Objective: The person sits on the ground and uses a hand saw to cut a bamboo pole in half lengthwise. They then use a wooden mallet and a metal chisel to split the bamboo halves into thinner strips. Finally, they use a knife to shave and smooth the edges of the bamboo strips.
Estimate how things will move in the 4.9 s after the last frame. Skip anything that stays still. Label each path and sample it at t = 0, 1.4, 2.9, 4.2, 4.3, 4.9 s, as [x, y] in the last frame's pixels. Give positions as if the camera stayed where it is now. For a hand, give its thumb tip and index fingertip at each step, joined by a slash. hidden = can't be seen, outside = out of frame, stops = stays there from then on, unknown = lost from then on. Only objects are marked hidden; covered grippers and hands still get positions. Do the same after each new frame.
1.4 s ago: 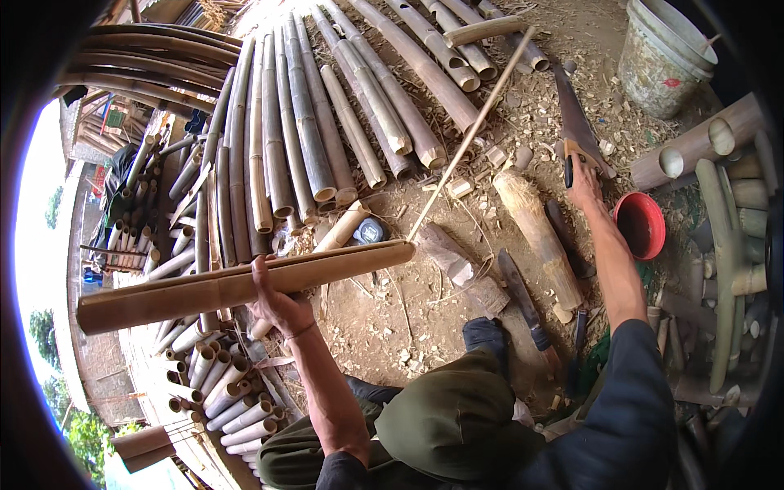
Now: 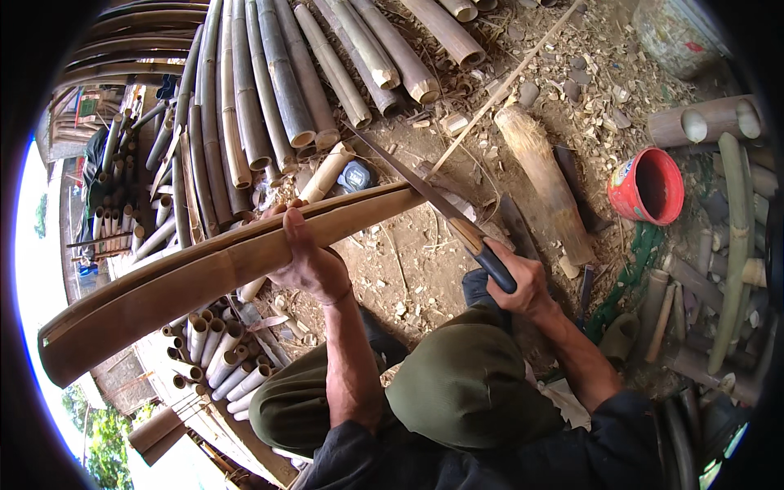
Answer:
slotted bamboo tube: [270, 249] [212, 294] [375, 277] [345, 394] stops
thin bamboo strip: [505, 86] [489, 87] [489, 87] [302, 225] [310, 233] [340, 249]
hand saw: [435, 202] [550, 185] [574, 184] stops
machete knife: [517, 230] [517, 230] [517, 230] [517, 230] [517, 230] [516, 303]
left hand: [291, 215]/[279, 208] [223, 263]/[193, 257] [377, 294]/[378, 265] [348, 294]/[355, 281] [347, 297]/[349, 281] [372, 285]/[366, 285]
right hand: [494, 278]/[493, 240] [572, 317]/[586, 294] [430, 140]/[426, 120] [524, 332]/[547, 303] [540, 332]/[560, 309] [518, 366]/[534, 347]

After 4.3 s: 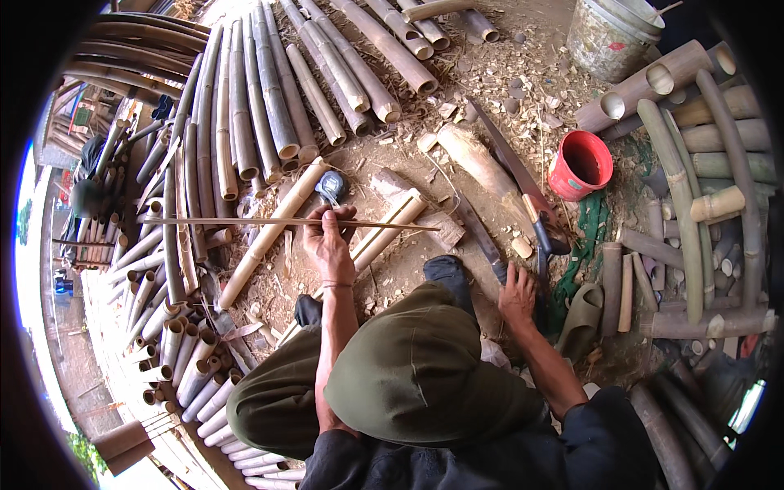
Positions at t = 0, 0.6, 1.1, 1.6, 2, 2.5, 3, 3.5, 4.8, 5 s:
slotted bamboo tube: [363, 254] [363, 254] [363, 254] [363, 254] [363, 254] [363, 254] [363, 254] [363, 254] [310, 263] [235, 249]
thin bamboo strip: [292, 222] [315, 246] [319, 251] [320, 244] [316, 164] [366, 114] [353, 69] [379, 78] [367, 124] [368, 61]
machete knife: [483, 241] [474, 261] [479, 263] [472, 239] [513, 222] [516, 191] [482, 87] outside [478, 242] [478, 242]
left hand: [325, 211]/[328, 204] [344, 232]/[339, 233] [344, 236]/[340, 238] [338, 230]/[335, 232] [328, 188]/[327, 180] [354, 173]/[355, 167] [349, 180]/[350, 179] [365, 185]/[368, 184] [277, 269]/[284, 264] [212, 244]/[217, 236]
right hand: [498, 289]/[512, 262] [480, 307]/[491, 289] [481, 293]/[493, 290] [479, 277]/[491, 275] [498, 282]/[504, 282] [488, 276]/[494, 261] unknown

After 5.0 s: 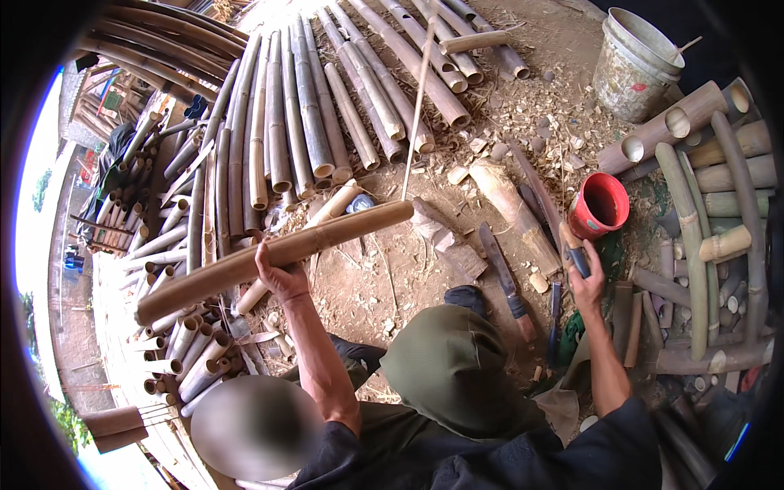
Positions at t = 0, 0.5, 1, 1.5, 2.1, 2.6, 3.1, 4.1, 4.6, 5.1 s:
slotted bamboo tube: [279, 254] [292, 225] [298, 216] [303, 225] [302, 230] [294, 235] [288, 236] [442, 151] [413, 91] [413, 91]
thin bamboo strip: [420, 92] [496, 140] [487, 127] [485, 125] [485, 128] [482, 133] [479, 154] stops
hand saw: [550, 211] [540, 302] [478, 249] [477, 254] [470, 256] [473, 265] [496, 249] [544, 209] stops
pale bamboo pole: [312, 224] [312, 224] [312, 224] [312, 224] [312, 224] [312, 224] [312, 224] [312, 224] [312, 224] [302, 248]
left hand: [258, 246]/[262, 238] [337, 198]/[314, 193] [345, 183]/[330, 177] [352, 184]/[326, 175] [359, 181]/[337, 173] [353, 183]/[329, 176] [352, 188]/[329, 182] [353, 246]/[360, 247] [251, 203]/[264, 187] [299, 262]/[284, 249]
right hand: [574, 270]/[585, 241] [564, 340]/[571, 307] [537, 295]/[532, 265] [536, 305]/[532, 272] [519, 299]/[518, 266] [524, 314]/[523, 280] [512, 260]/[517, 231] [443, 242]/[463, 221] [400, 178]/[397, 151] [436, 270]/[448, 239]

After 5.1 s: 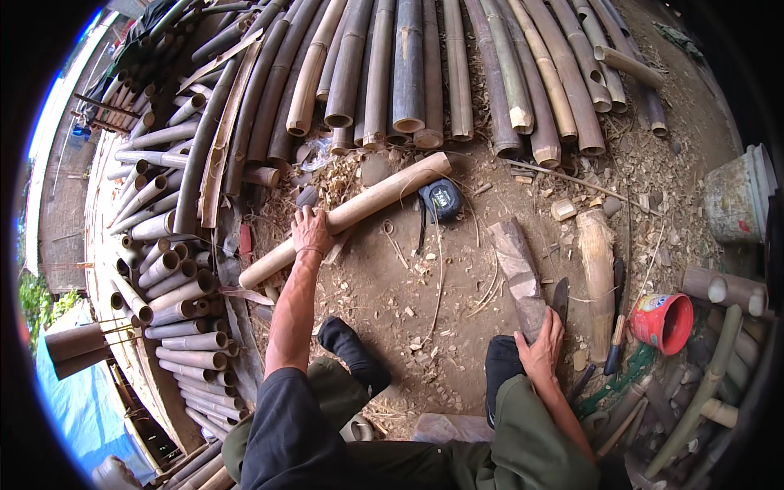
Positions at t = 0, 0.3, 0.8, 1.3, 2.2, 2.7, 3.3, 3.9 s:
hand saw: [625, 288] [625, 288] [627, 290] [664, 245] [650, 248] stops
machete knife: [560, 306] [560, 306] [560, 306] [560, 306] [560, 306] [556, 347] [561, 341] [587, 338]
pale bamboo pole: [345, 216] [396, 237] [453, 301] [463, 300] [447, 321] [400, 234] [465, 302] [469, 299]
left hand: [337, 238]/[322, 212] [376, 269]/[367, 243] [427, 327]/[428, 293] [428, 339]/[419, 307] [427, 330]/[450, 328] [423, 267]/[389, 231] [462, 327]/[451, 298] [458, 313]/[455, 294]
right hand: [520, 335]/[551, 307] [525, 326]/[558, 302] [609, 361]/[633, 352] [642, 304]/[647, 309] [539, 407]/[560, 393] [539, 401]/[559, 387] [548, 394]/[564, 383] [554, 394]/[570, 385]

